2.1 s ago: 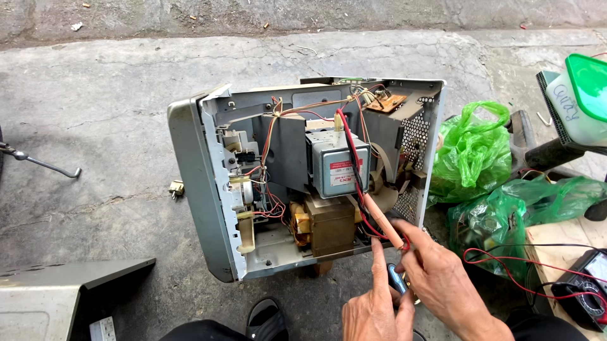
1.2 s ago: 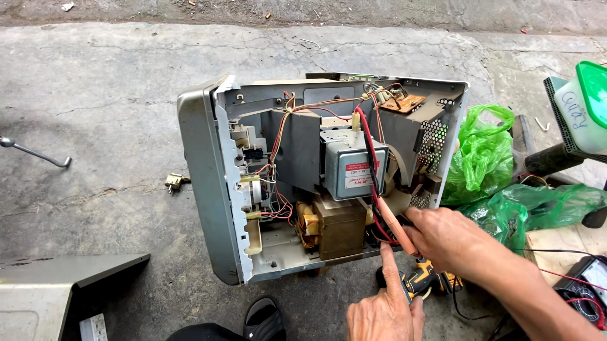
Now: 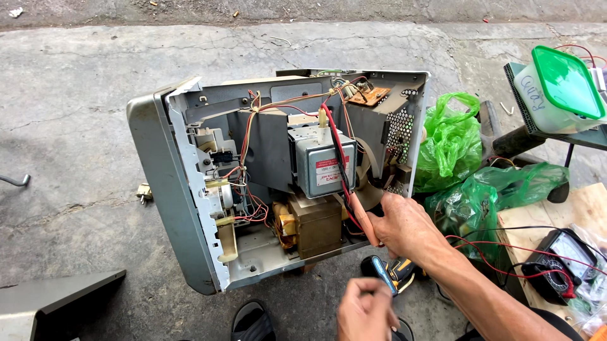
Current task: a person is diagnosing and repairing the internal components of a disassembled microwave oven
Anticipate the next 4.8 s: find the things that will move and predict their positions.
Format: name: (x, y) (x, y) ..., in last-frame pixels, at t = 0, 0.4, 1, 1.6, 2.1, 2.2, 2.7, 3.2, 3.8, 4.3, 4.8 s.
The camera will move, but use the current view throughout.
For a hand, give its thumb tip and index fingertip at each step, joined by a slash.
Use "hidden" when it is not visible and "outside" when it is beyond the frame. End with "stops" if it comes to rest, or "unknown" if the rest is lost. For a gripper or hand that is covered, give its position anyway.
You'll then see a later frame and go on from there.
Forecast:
left hand: (386, 284)/(381, 281) (357, 259)/(353, 247) (353, 258)/(351, 247) (377, 275)/(364, 247) (370, 263)/(343, 233) (374, 263)/(343, 232) (386, 264)/(366, 256) (391, 262)/(370, 263) (375, 264)/(347, 245) (373, 276)/(348, 233) (328, 245)/(332, 233)
right hand: (362, 214)/(389, 237) (351, 210)/(391, 235) (349, 210)/(387, 229) (348, 205)/(388, 228) (381, 214)/(381, 228) (385, 220)/(370, 214) (400, 244)/(388, 213) (389, 245)/(378, 223) (375, 239)/(374, 229) stops

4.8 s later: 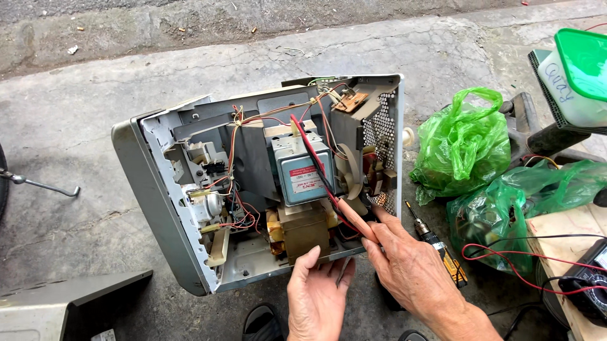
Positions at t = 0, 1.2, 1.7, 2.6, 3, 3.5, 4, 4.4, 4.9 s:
peach tubular fuse holder with red wire: (358, 221) (357, 223) (356, 219) (352, 215) (350, 215) (356, 216) (360, 217) (357, 211) (363, 206)
left hand: (316, 251)/(323, 238) (300, 254)/(318, 234) (303, 250)/(332, 243) (341, 265)/(339, 239) (335, 248)/(340, 238) (351, 253)/(358, 263) (349, 270)/(354, 254) (352, 270)/(356, 235) (359, 269)/(369, 233)
right hand: (367, 245)/(369, 235) (362, 241)/(377, 249) (367, 233)/(378, 244) (368, 234)/(375, 235) (367, 233)/(374, 235) (370, 236)/(376, 235) (384, 245)/(378, 240) (371, 232)/(382, 231) (376, 227)/(379, 220)

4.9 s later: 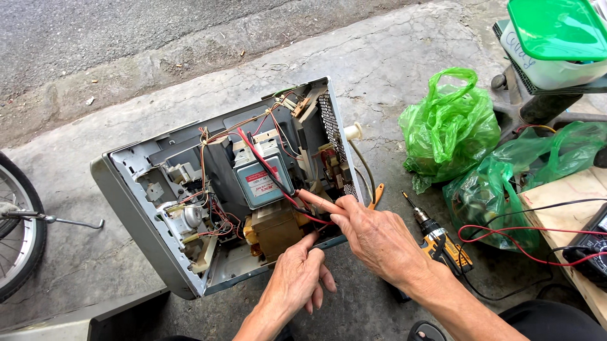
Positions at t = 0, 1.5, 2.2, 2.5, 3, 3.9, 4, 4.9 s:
left hand: (316, 261)/(333, 227) (311, 259)/(330, 259) (316, 244)/(315, 268) (317, 241)/(322, 272) (312, 239)/(317, 273) (331, 247)/(337, 262) (329, 245)/(338, 261) (311, 249)/(326, 263)
right hand: (335, 220)/(341, 213) (345, 228)/(350, 224) (349, 225)/(344, 216) (347, 225)/(347, 221) (349, 223)/(349, 221) (345, 222)/(342, 212) (345, 224)/(342, 209) (342, 233)/(337, 217)

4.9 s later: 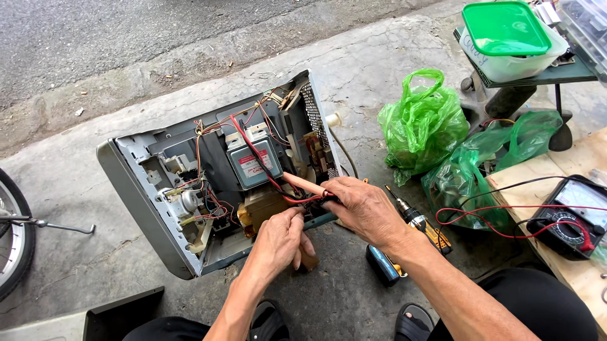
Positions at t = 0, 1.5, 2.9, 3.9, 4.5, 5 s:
peach tubular fuse holder with red wire: (303, 184) (304, 186) (297, 199) stops
left hand: (298, 218)/(312, 230) (299, 221)/(305, 216) (300, 244)/(303, 239) (289, 239)/(289, 229) (312, 239)/(294, 210) (320, 236)/(300, 208)
right hand: (326, 205)/(320, 191) (326, 205)/(329, 199) (334, 207)/(311, 202) (328, 216)/(301, 197) (329, 223)/(310, 196) (330, 209)/(328, 195)

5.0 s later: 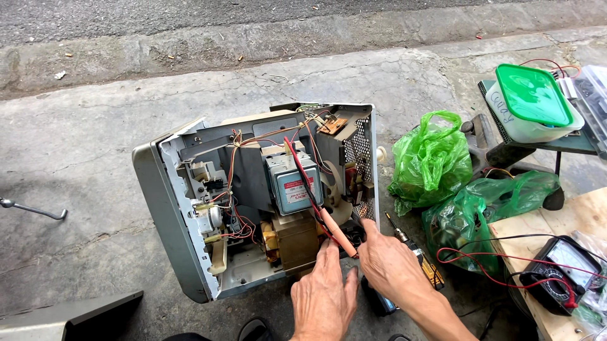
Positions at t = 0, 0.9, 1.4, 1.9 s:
left hand: (353, 272)/(334, 238) (352, 268)/(345, 246) (350, 267)/(340, 256) (342, 265)/(338, 255)
right hand: (370, 247)/(364, 230) (366, 237)/(351, 224) (362, 232)/(351, 221) (354, 230)/(353, 237)

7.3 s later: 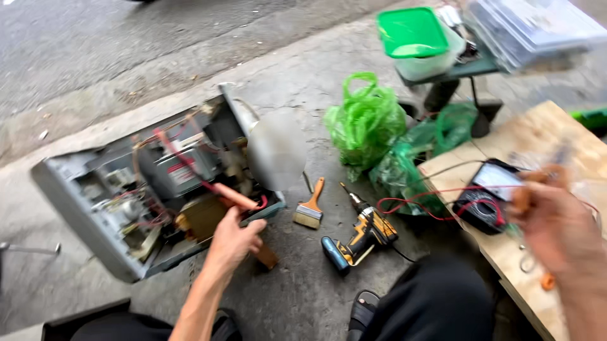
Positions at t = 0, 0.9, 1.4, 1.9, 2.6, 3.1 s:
orange-handled pliers: (547, 175) (270, 215) (262, 204) stops
left hand: (264, 222)/(259, 211) (246, 228)/(245, 214) (246, 225)/(243, 213) stops
right hand: (539, 192)/(542, 185) (265, 226)/(277, 239) (259, 209)/(265, 222) (260, 207)/(261, 218) (266, 218)/(265, 229) (260, 208)/(261, 223)

